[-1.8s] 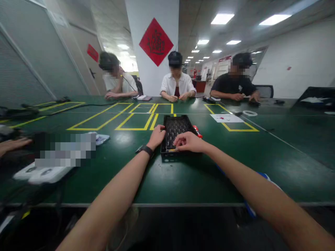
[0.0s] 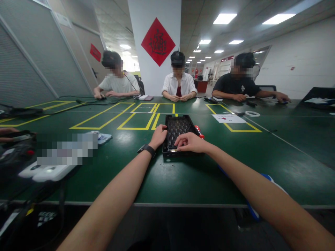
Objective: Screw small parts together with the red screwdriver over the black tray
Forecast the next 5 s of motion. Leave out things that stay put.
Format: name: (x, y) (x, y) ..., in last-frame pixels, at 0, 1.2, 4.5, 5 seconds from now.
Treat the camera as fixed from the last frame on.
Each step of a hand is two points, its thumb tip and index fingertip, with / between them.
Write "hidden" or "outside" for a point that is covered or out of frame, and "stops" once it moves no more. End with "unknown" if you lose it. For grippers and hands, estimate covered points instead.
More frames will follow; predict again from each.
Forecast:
left hand: (165, 131)/(167, 127) (165, 132)/(167, 127) (187, 118)/(190, 115) (166, 129)/(167, 124)

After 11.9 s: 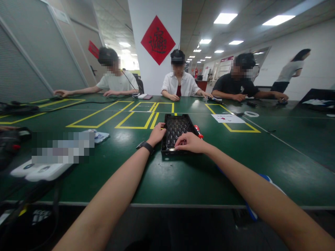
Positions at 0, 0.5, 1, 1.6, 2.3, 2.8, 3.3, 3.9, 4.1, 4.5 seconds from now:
small silver screw: hidden hidden hidden hidden hidden (176, 141) (179, 134) (168, 145) stops
right hand: (177, 149)/(176, 148) (177, 149)/(176, 148) (177, 149)/(176, 148) (177, 149)/(176, 148) (177, 149)/(176, 148) (177, 138)/(177, 143) (180, 134)/(181, 135) (170, 146)/(169, 146) stops

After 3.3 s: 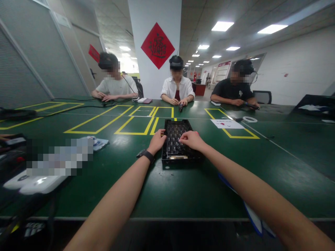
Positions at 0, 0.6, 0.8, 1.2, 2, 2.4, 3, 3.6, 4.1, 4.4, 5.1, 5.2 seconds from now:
red and black screwdriver: (198, 136) (198, 136) (198, 136) (198, 136) (200, 135) (192, 121) (194, 126) stops
small silver screw: (180, 142) (168, 154) (169, 155) (168, 155) hidden hidden hidden hidden hidden hidden hidden hidden
left hand: (165, 137)/(166, 131) (164, 137)/(166, 131) (165, 137)/(166, 131) (165, 137)/(166, 131) (165, 137)/(166, 131) (166, 137)/(168, 131) (180, 150)/(177, 147) (183, 152)/(180, 149) (181, 150)/(177, 148) stops
right hand: (181, 142)/(181, 143) (171, 155)/(170, 155) (172, 157)/(171, 157) (171, 157)/(170, 157) (198, 141)/(202, 145) (194, 119)/(188, 124) (190, 129)/(187, 131) (189, 133)/(184, 131) (189, 133)/(183, 130) (187, 134)/(183, 130) stops

